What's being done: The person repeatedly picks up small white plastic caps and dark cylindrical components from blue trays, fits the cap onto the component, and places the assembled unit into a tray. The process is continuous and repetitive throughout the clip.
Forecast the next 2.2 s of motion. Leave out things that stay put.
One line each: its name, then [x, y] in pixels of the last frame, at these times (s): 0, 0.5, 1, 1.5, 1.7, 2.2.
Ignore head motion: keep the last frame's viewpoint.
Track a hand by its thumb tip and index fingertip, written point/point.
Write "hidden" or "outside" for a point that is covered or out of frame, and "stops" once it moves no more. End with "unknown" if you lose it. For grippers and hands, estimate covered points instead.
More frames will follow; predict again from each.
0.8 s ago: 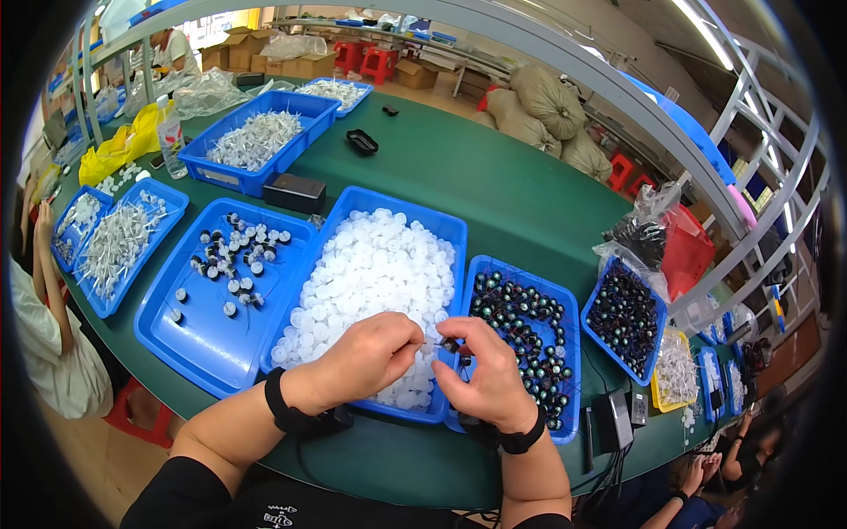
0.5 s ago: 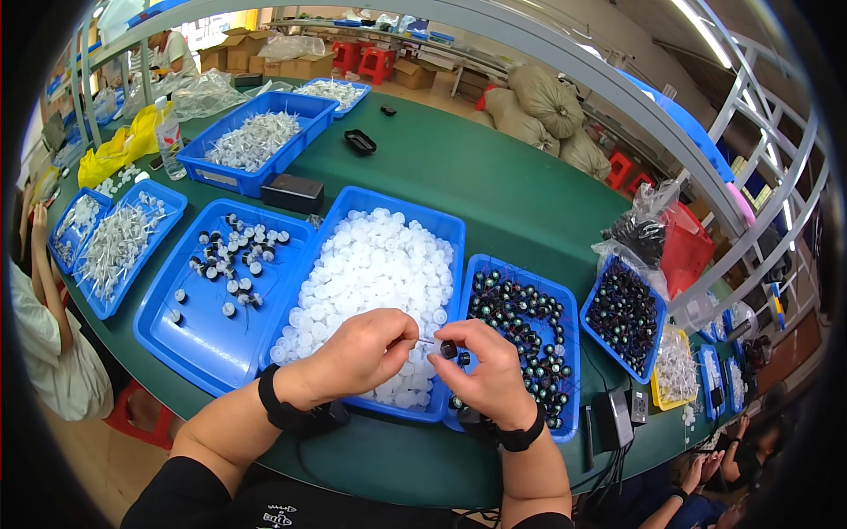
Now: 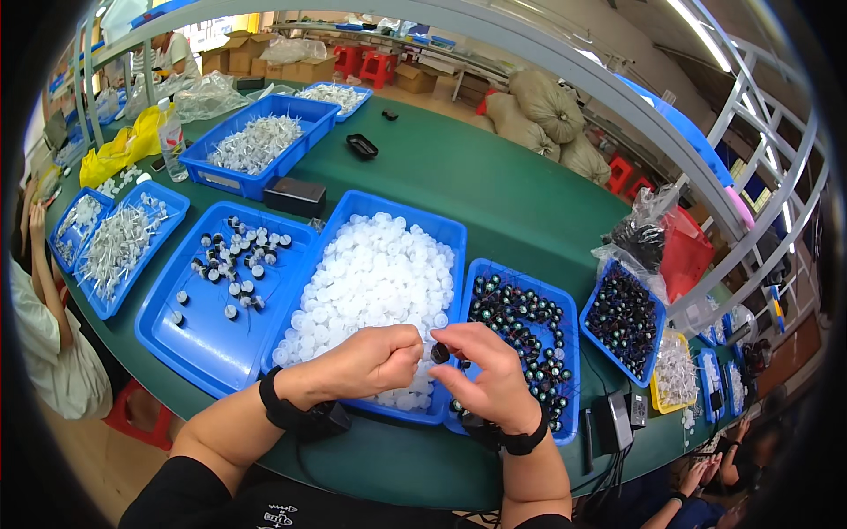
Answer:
left hand: [415, 357]/[404, 369] [414, 358]/[409, 369] [418, 361]/[408, 368] [419, 362]/[414, 364] [421, 365]/[413, 364] [425, 364]/[432, 340]
right hand: [432, 369]/[435, 337] [432, 365]/[434, 337] [430, 368]/[436, 339] [433, 363]/[434, 337] [436, 362]/[436, 337] [443, 347]/[426, 317]

